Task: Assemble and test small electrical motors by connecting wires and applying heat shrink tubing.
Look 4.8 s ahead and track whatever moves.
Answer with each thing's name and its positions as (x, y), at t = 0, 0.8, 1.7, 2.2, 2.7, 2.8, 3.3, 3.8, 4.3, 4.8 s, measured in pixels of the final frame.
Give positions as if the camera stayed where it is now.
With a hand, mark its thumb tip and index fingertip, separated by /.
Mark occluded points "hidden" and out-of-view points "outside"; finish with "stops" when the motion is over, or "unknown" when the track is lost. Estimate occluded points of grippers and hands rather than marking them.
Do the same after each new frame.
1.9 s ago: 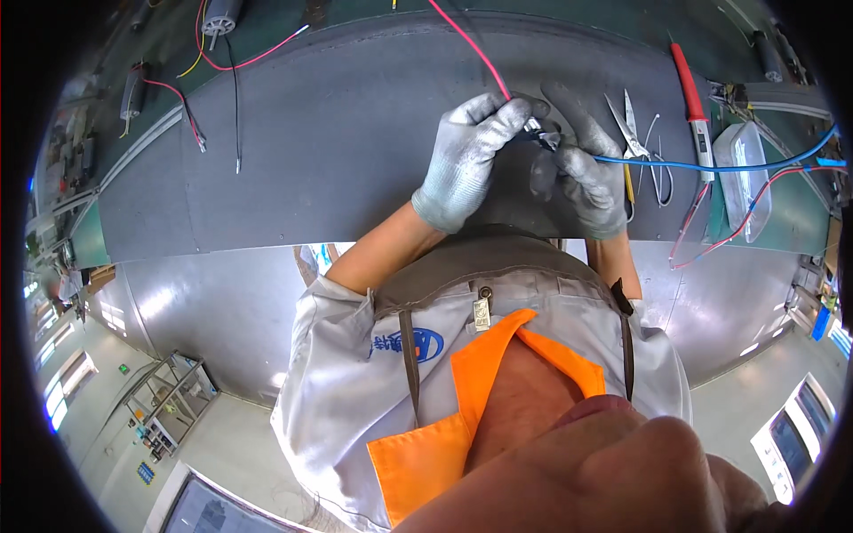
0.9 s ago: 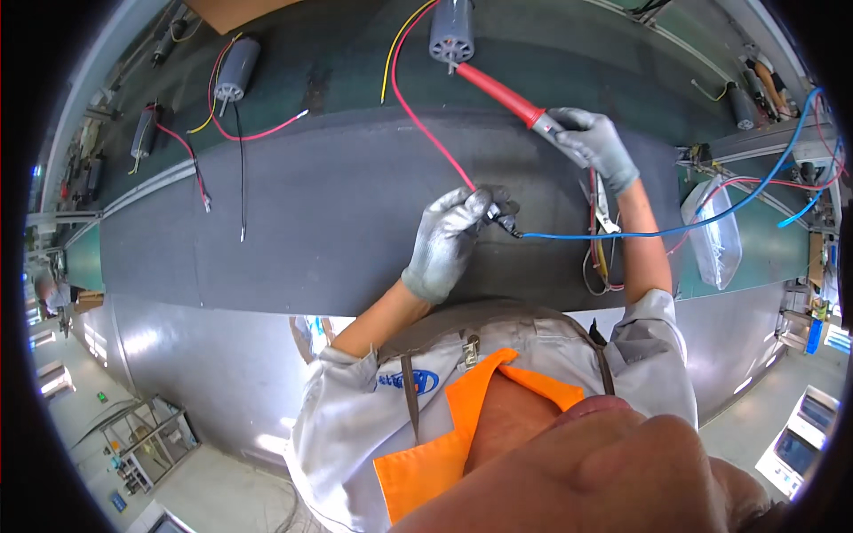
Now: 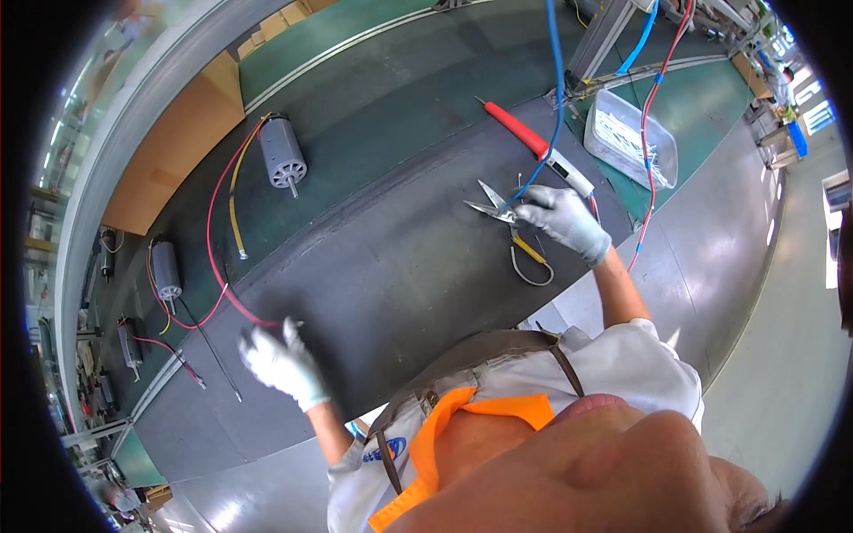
blue test lead with black clip: (520, 195) (531, 152) stops
grey cylindrical motor with wires: hidden hidden hidden (483, 14) (436, 129) (436, 129) (458, 177) (377, 197) (398, 294) (398, 318)
left hand: (282, 323)/(255, 330) (524, 246)/(529, 193) (498, 237)/(514, 213) (521, 250)/(521, 204) (543, 239)/(544, 192) (537, 236)/(534, 192) (456, 329)/(465, 313) (347, 162)/(324, 147) (372, 243)/(369, 228) (343, 281)/(363, 268)
right hand: (519, 207)/(515, 197) (629, 56)/(628, 57) (580, 13)/(586, 10) (485, 29)/(481, 28) (670, 22)/(657, 11) (716, 47)/(703, 33) (505, 188)/(478, 142) (408, 231)/(396, 175) (409, 247)/(385, 223) (415, 311)/(402, 264)

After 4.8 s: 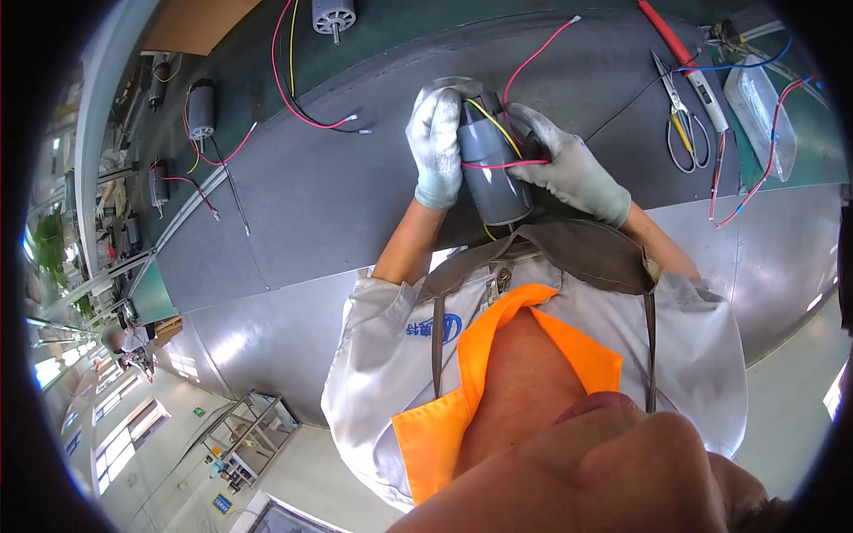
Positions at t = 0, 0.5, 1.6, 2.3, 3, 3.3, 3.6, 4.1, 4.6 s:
grey cylindrical motor with wires: (493, 163) (519, 153) (495, 157) (511, 156) (528, 144) (524, 145) (526, 146) (544, 147) (566, 150)
white cable tie: hidden hidden hidden hidden (533, 115) (514, 117) (521, 81) (555, 88) (577, 98)
left hand: (448, 100)/(473, 95) (484, 87)/(486, 79) (490, 103)/(479, 98) (507, 101)/(491, 100) (512, 92)/(491, 125) (490, 95)/(494, 118) (512, 88)/(516, 94) (544, 100)/(544, 98) (562, 105)/(562, 90)
right hand: (517, 161)/(515, 107) (594, 182)/(598, 172) (670, 154)/(667, 130) (672, 77)/(679, 81) (585, 111)/(566, 107) (546, 141)/(537, 121) (552, 100)/(539, 86) (572, 85)/(555, 66) (592, 97)/(590, 86)

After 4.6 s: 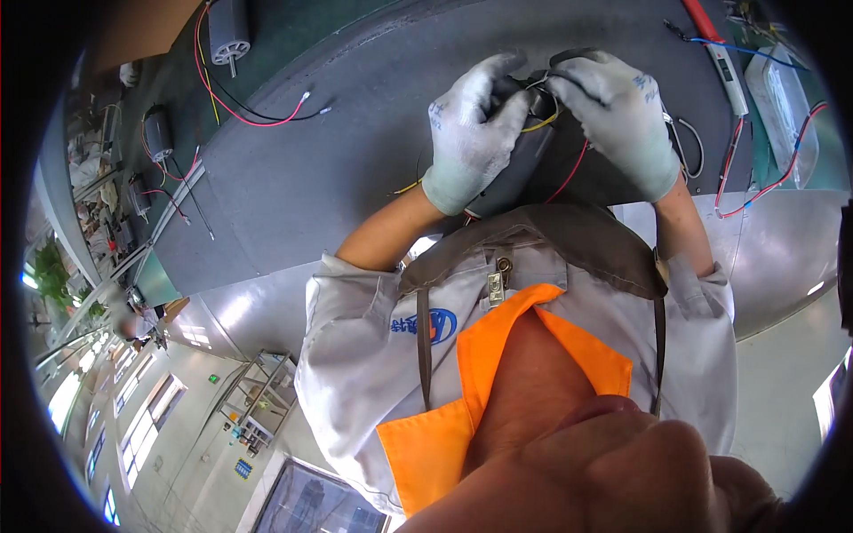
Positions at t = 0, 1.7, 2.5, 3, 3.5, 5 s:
scissors with yellow-wrapped handle: (680, 140) (680, 140) (656, 175) (736, 143) (604, 120) (669, 57)
white cable tie: (538, 83) (548, 68) (576, 47) (524, 41) (542, 48) hidden
left hand: (518, 94)/(519, 73) (514, 122)/(520, 103) (557, 83)/(563, 75) (524, 27)/(543, 35) (521, 14)/(547, 22) (354, 294)/(351, 282)
right hand: (560, 81)/(559, 65) (548, 81)/(541, 81) (661, 211)/(667, 176) (726, 148)/(713, 113) (600, 152)/(620, 103) (425, 280)/(391, 266)

